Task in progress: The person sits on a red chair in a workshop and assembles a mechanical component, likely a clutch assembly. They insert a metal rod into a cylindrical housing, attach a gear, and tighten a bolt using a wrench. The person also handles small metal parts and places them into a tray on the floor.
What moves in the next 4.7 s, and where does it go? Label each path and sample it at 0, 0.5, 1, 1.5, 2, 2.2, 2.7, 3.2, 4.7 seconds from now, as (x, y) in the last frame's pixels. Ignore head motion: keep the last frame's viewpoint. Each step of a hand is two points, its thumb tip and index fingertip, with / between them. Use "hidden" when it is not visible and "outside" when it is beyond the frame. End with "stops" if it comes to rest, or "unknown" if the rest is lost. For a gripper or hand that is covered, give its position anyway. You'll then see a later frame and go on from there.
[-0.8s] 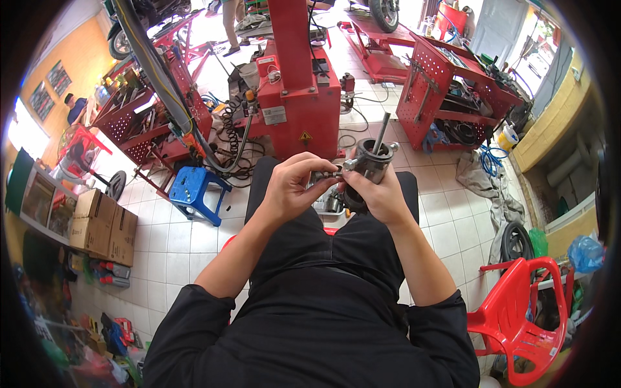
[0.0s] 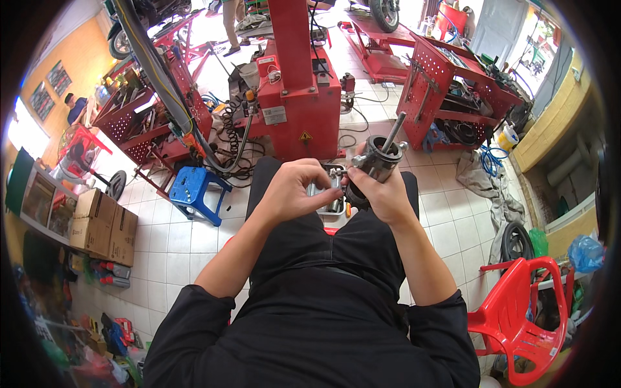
cylindrical metal housing with rod and gear: (373, 169) (374, 169) (372, 169) (367, 172) (367, 172) (369, 170) (366, 175) (353, 174) (365, 162)
small steel bolt: hidden hidden hidden hidden hidden hidden (317, 152) (307, 161) (315, 148)
left hand: (332, 193)/(329, 174) (338, 192)/(331, 177) (334, 186)/(333, 163) (330, 178)/(326, 179) (332, 173)/(332, 184) (335, 177)/(331, 180) (310, 153)/(319, 168) (301, 163)/(315, 169) (319, 139)/(315, 147)
right hand: (351, 170)/(356, 154) (354, 168)/(358, 151) (350, 170)/(356, 153) (344, 174)/(344, 170) (345, 173)/(347, 167) (346, 172)/(347, 168) (350, 172)/(349, 162) (339, 178)/(340, 173) (356, 162)/(357, 164)

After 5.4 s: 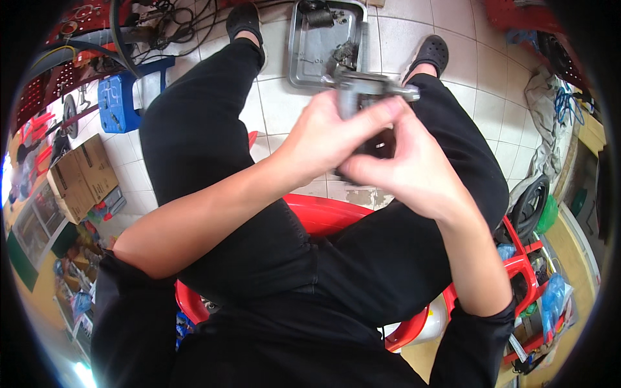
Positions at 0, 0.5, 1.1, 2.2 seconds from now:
cylindrical metal housing with rod and gear: (367, 121) (333, 119) (299, 97) (293, 82)
left hand: (392, 105)/(390, 112) (364, 123)/(362, 113) (334, 109)/(320, 97) (312, 86)/(307, 92)
right hand: (350, 160)/(357, 112) (359, 141)/(355, 144) (344, 194)/(342, 195) (347, 192)/(341, 192)

